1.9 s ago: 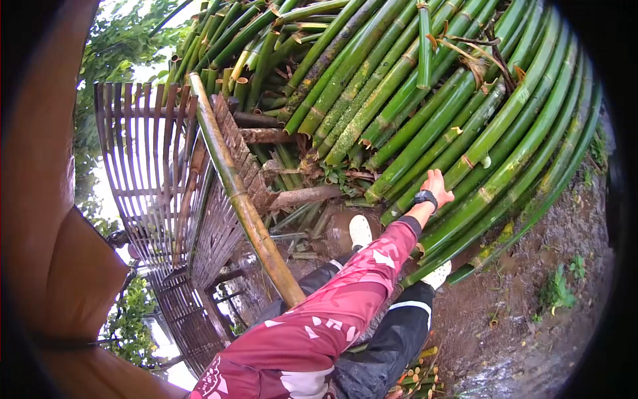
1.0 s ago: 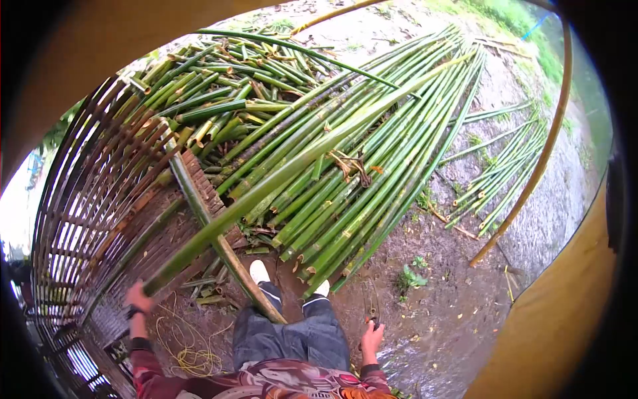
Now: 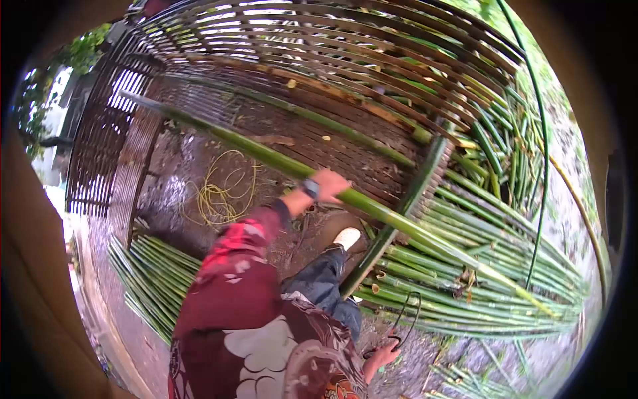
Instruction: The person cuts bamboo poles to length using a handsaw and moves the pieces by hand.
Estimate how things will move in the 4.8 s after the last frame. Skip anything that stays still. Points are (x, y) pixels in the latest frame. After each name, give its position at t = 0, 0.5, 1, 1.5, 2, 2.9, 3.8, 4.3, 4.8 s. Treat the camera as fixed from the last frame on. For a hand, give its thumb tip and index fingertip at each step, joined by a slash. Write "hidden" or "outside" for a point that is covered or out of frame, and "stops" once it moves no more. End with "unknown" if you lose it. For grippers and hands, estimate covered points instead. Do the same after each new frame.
bow saw: (407, 317) (424, 292) (443, 275) (471, 267) (472, 236) (457, 254) (417, 225) (419, 189) (420, 171)
long green bamboo pole: (324, 185) (338, 218) (298, 189) (324, 169) (336, 143) (324, 151) (354, 137) (360, 142) (364, 144)
left hand: (341, 203)/(345, 186) (273, 187)/(285, 176) (288, 185)/(296, 178) (344, 178)/(350, 174) (368, 158)/(376, 153) (352, 168)/(358, 160) (351, 143)/(356, 131) stops
right hand: (398, 341)/(394, 344) (432, 303)/(424, 300) (452, 274)/(446, 263) (486, 267)/(480, 257) (487, 244)/(484, 233) (464, 264)/(464, 256) (402, 256)/(398, 255) (398, 228)/(398, 232) (404, 204)/(403, 211)

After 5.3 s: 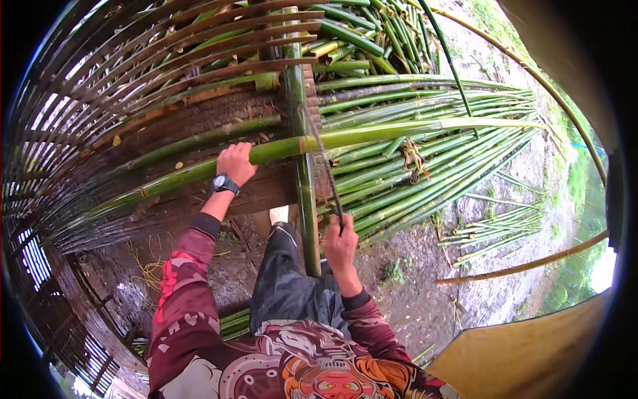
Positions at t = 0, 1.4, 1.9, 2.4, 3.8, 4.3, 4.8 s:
bow saw: (325, 165) (375, 209) (375, 214) (357, 156) (360, 165) (359, 156) (353, 157)
long green bamboo pole: (244, 157) (270, 194) (272, 193) (269, 193) (267, 188) (260, 185) (264, 180)
left hand: (254, 162)/(249, 148) (291, 198)/(285, 184) (291, 198)/(286, 182) (292, 196)/(285, 181) (290, 198)/(290, 177) (279, 190)/(275, 174) (280, 178)/(275, 162)
right hand: (334, 219)/(334, 218) (382, 253)/(379, 255) (386, 266)/(384, 259) (358, 190)/(359, 196) (365, 197)/(366, 203) (361, 197)/(362, 204) (356, 190)/(358, 196)

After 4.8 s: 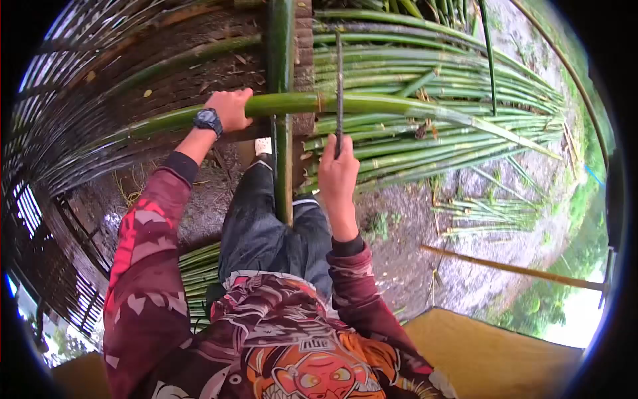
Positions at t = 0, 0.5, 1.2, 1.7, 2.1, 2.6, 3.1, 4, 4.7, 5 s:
bow saw: (339, 90) (358, 146) (350, 87) (352, 94) (350, 95) (349, 83) (352, 93) (349, 118) (344, 85) (350, 100)
long green bamboo pole: (229, 108) (229, 111) (228, 106) (230, 104) (226, 103) (226, 97) (222, 96) stops
left hand: (249, 106)/(245, 87) (249, 119)/(246, 98) (247, 116)/(249, 97) (249, 115)/(252, 91) (245, 105)/(239, 94) (246, 103)/(240, 87) (244, 105)/(238, 85) (241, 117)/(240, 97) (235, 103)/(235, 94) (240, 109)/(235, 93)
right hand: (335, 132)/(337, 140) (362, 213)/(358, 214) (344, 144)/(343, 152) (356, 146)/(353, 161) (351, 150)/(347, 162) (351, 140)/(350, 144) (352, 144)/(347, 154) (350, 174)/(342, 184) (344, 129)/(339, 144) (347, 152)/(344, 162)

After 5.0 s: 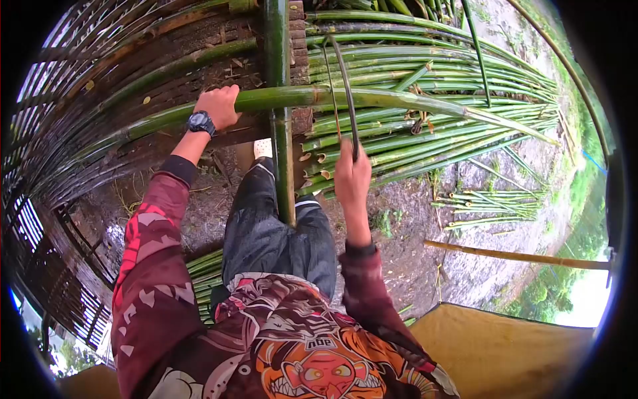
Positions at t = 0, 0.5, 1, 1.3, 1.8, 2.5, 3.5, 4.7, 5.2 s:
bow saw: (345, 95) (337, 73) (354, 136) (347, 92) (349, 136) (293, 167) (189, 351) (331, 258) (295, 220)
long green bamboo pole: (219, 104) (221, 105) (218, 103) (218, 101) (157, 141) (130, 207) (179, 344) hidden hidden
left hand: (239, 110)/(233, 95) (239, 108)/(233, 93) (240, 109)/(233, 94) (238, 108)/(232, 92) (214, 126)/(189, 115) (170, 188)/(171, 188) (183, 325)/(185, 321) (216, 263)/(218, 261) (266, 245)/(270, 236)
right hand: (346, 144)/(343, 155) (336, 110)/(336, 124) (358, 193)/(348, 194) (348, 136)/(349, 143) (351, 212)/(355, 211) (316, 214)/(327, 192) (212, 360)/(212, 355) (348, 284)/(354, 277) (310, 266)/(315, 253)

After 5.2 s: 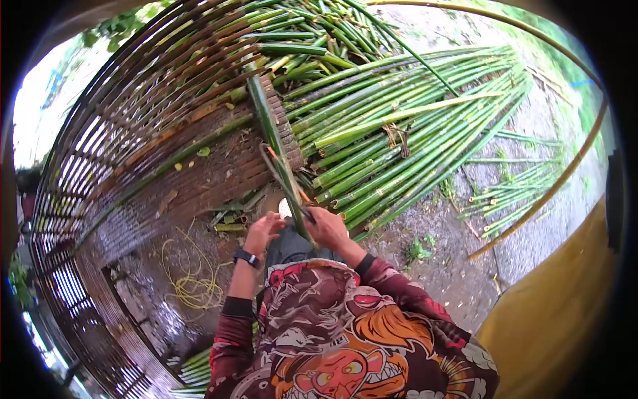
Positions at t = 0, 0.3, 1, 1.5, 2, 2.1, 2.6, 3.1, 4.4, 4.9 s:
bow saw: (284, 182) (248, 146) (294, 89) (294, 82) (295, 88) (291, 89) (294, 89) (291, 89) (294, 86) (252, 175)
thin dark green bamboo pole: (404, 45) (404, 45) (404, 45) (404, 45) (404, 45) outside (324, 2) (368, 7) (389, 81) (420, 80)
left hand: (273, 213)/(279, 217) (271, 174)/(276, 185) (271, 108)/(272, 104) (273, 100)/(275, 94) (275, 102)/(277, 97) (274, 105)/(275, 100) (276, 103)/(277, 96) (277, 101)/(278, 98) (277, 99)/(280, 95) (254, 189)/(254, 180)
right hand: (306, 220)/(309, 210) (266, 198)/(268, 184) (367, 151)/(378, 142) (380, 76)/(387, 71) (357, 11)/(367, 6) (355, 4)/outside (363, 24)/(364, 16) (375, 12)/(373, 8) (438, 211)/(445, 201) (226, 77)/(220, 67)

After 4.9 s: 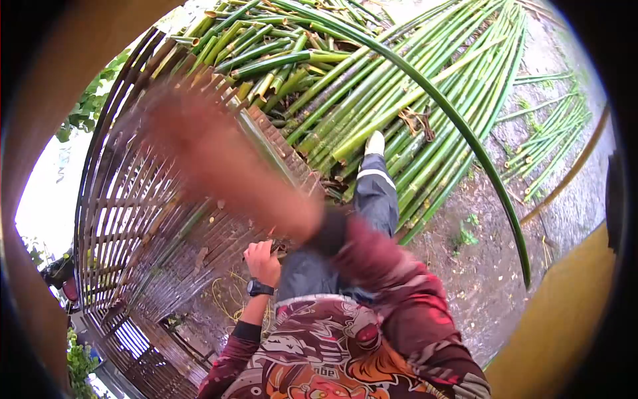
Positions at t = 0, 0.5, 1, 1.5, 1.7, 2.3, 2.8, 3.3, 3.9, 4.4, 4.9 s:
bow saw: (269, 237) (286, 238) (374, 199) (400, 185) (396, 172) (394, 181) (405, 173) (446, 233) (440, 205) (466, 224) (452, 214)
yellow-green tapered bamboo pole: (414, 97) (414, 97) (414, 97) (396, 108) (390, 113) (355, 115) (240, 233) (260, 255) (260, 277) (200, 269) (200, 256)
left hand: (275, 252)/(273, 243) (273, 275)/(269, 269) (362, 269)/(366, 250) (350, 155)/(342, 148) (351, 152)/(342, 138) (314, 165)/(304, 155) (165, 281)/(153, 270) (298, 227)/(296, 214) (291, 259)/(285, 241) (212, 266)/(209, 252) (207, 238)/(213, 257)
right hand: (180, 200)/(169, 187) (333, 291)/(337, 280) (373, 233)/(368, 232) (396, 196)/(392, 197) (399, 192)/(394, 192) (400, 184)/(396, 186) (420, 197)/(416, 198) (463, 236)/(456, 245) (443, 221)/(439, 224) (423, 217)/(421, 215) (422, 214)/(421, 208)

